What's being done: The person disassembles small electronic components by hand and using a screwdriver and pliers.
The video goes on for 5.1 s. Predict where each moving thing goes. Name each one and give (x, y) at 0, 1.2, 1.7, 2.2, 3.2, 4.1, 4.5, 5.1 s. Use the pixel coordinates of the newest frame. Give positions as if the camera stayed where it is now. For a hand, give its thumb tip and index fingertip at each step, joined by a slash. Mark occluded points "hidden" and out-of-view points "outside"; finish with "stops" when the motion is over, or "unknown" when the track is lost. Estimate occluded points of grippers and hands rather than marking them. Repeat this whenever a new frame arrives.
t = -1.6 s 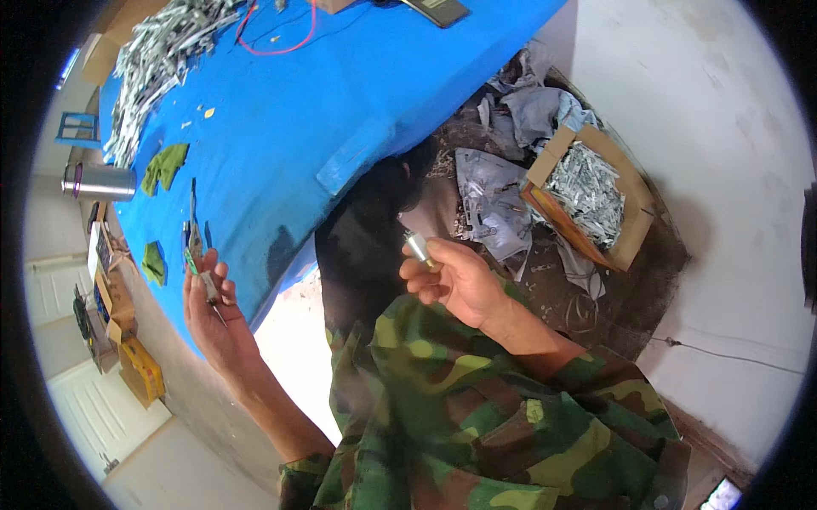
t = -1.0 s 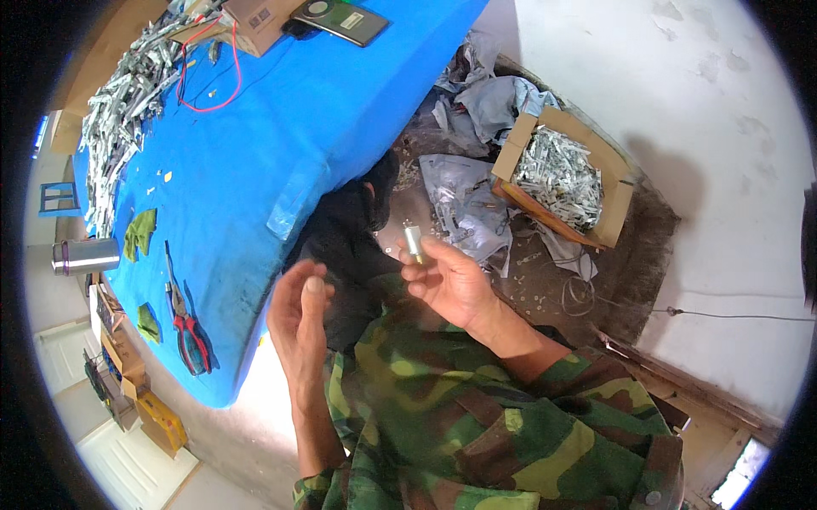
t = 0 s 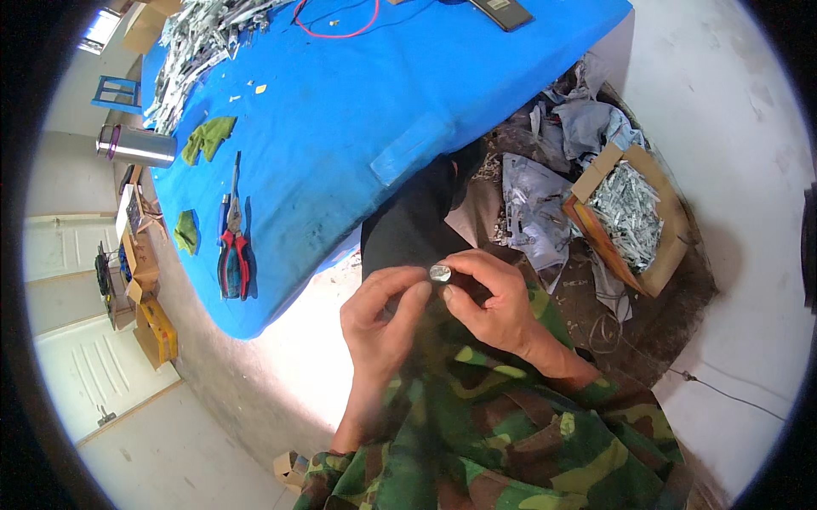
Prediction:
small silver cylindrical battery: (439, 273) (424, 278) (427, 295) (428, 294) (427, 293) (425, 299) (425, 303) (424, 307)
left hand: (421, 288)/(419, 274) (408, 294)/(402, 279) (403, 298)/(405, 291) (409, 304)/(410, 290) (396, 302)/(394, 293) (402, 308)/(402, 302) (399, 309)/(400, 304) (400, 308)/(398, 308)
right hand: (450, 287)/(444, 263) (432, 298)/(435, 272) (433, 310)/(430, 286) (431, 308)/(430, 286) (431, 309)/(431, 290) (432, 309)/(425, 292) (433, 313)/(426, 294) (429, 318)/(430, 303)

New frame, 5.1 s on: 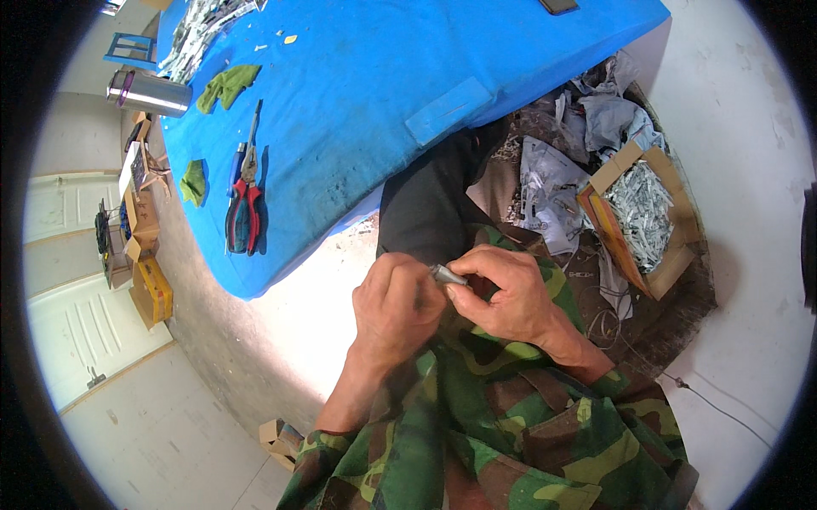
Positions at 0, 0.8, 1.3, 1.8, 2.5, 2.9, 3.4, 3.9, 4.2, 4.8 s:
small silver cylindrical battery: (448, 275) (453, 272) (451, 273) (442, 270) (435, 267) (439, 261) (436, 258) (440, 267) (441, 269) (432, 278)
left hand: (421, 274)/(421, 274) (426, 274)/(424, 269) (426, 275)/(428, 267) (424, 281)/(424, 274) (415, 273)/(411, 273) (417, 266)/(413, 266) (428, 272)/(418, 256) (417, 270)/(419, 266) (411, 271)/(420, 272) (414, 274)/(419, 280)
right hand: (453, 287)/(456, 271) (456, 283)/(459, 266) (456, 282)/(455, 265) (449, 276)/(447, 267) (449, 269)/(436, 259) (459, 257)/(440, 252) (454, 260)/(438, 250) (442, 276)/(434, 257) (443, 281)/(434, 260) (442, 277)/(428, 274)

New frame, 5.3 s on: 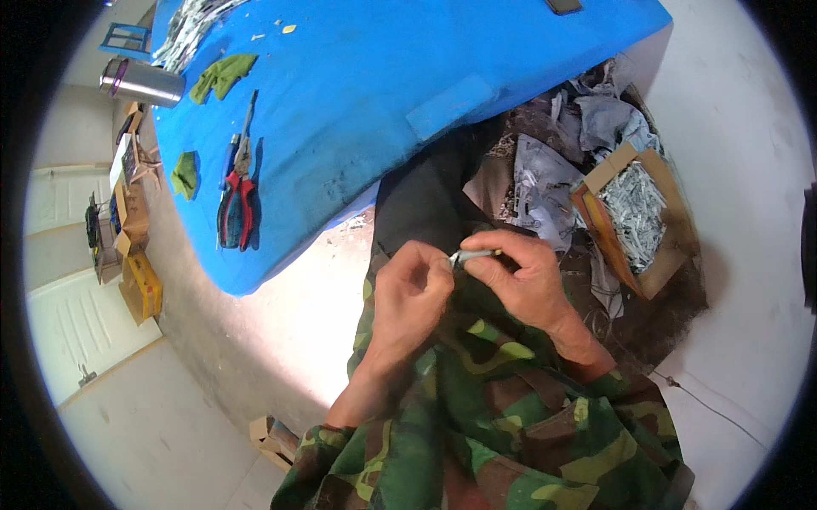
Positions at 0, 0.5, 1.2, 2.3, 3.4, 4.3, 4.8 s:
small silver cylindrical battery: (474, 255) (535, 223) (514, 228) (476, 240) (459, 241) (401, 266) (382, 277)
left hand: (436, 261)/(437, 267) (477, 241)/(470, 253) (471, 249)/(469, 241) (471, 256)/(464, 239) (449, 259)/(427, 216) (397, 281)/(389, 251) (387, 285)/(387, 275)
right hand: (473, 262)/(470, 244) (552, 220)/(531, 212) (532, 223)/(507, 217) (487, 241)/(471, 227) (469, 247)/(456, 226) (412, 273)/(409, 250) (397, 262)/(394, 258)

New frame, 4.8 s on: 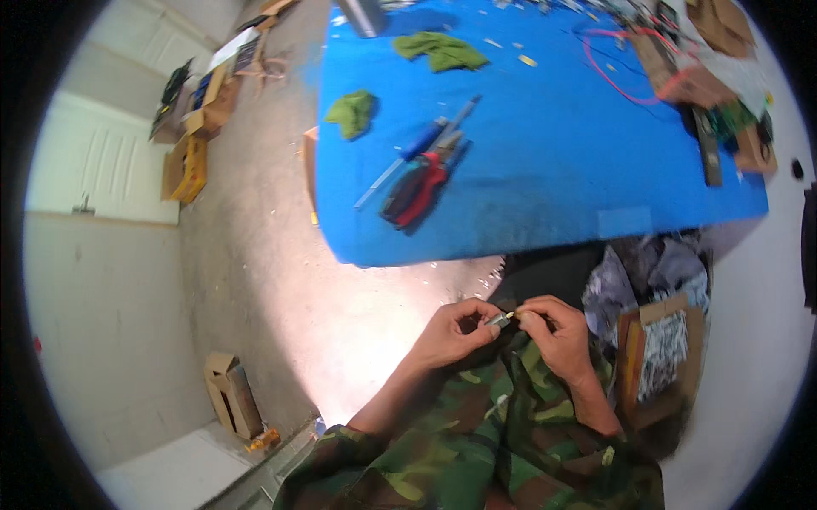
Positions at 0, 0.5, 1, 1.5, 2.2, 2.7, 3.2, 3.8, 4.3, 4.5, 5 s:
left hand: (498, 329)/(497, 319) (401, 367)/(401, 379) (322, 240)/(325, 239) (301, 199)/(306, 198) (352, 104)/(346, 105) (364, 86)/(355, 99) (364, 86)/(355, 100) stops
right hand: (525, 316)/(523, 311) (558, 249)/(557, 244) (536, 212)/(535, 198) (534, 210)/(534, 199) (527, 215)/(523, 207) (526, 221)/(521, 216) (523, 219)/(520, 212) stops

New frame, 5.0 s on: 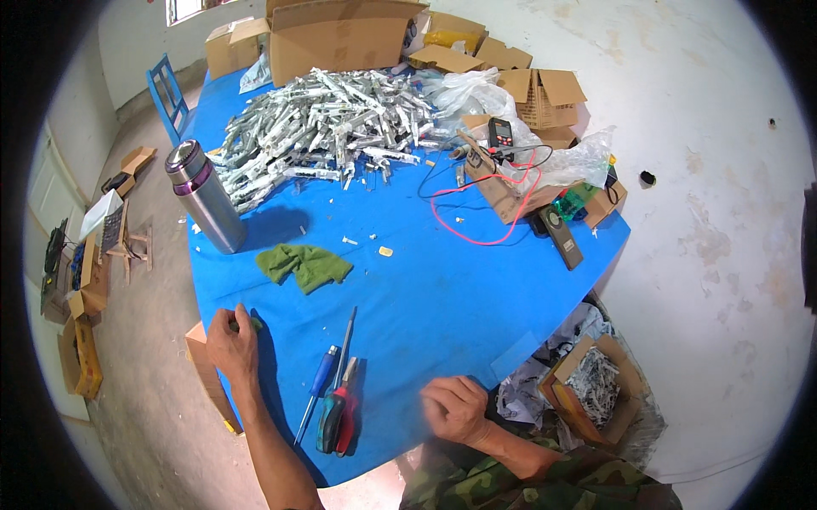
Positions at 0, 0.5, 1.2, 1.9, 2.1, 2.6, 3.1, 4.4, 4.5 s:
right hand: (429, 395)/(427, 391) (430, 396)/(428, 392) (429, 396)/(427, 392) (429, 396)/(427, 392) (429, 396)/(427, 392) (428, 396)/(427, 392) (426, 254)/(425, 247) (383, 192)/(382, 178) (384, 191)/(385, 177)

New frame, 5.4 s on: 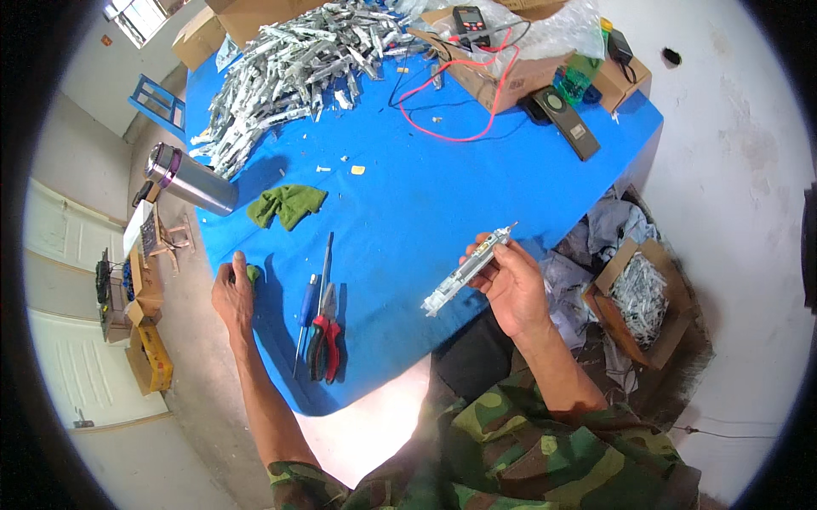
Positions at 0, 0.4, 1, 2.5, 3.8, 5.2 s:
long white plastic electronic assembly: (467, 270) (477, 315) (468, 362) (458, 401) (508, 355) (512, 348)
short white plastic end piece: hidden hidden hidden hidden (454, 378) (382, 354)
left hand: (238, 255)/(238, 274) (344, 346)/(322, 325) (460, 392)/(445, 381) (456, 408)/(437, 412) (457, 391)/(458, 372) (381, 373)/(381, 353)
right hand: (500, 247)/(482, 238) (512, 294)/(489, 280) (494, 345)/(482, 311) (478, 390)/(476, 385) (520, 344)/(492, 340) (520, 346)/(500, 332)

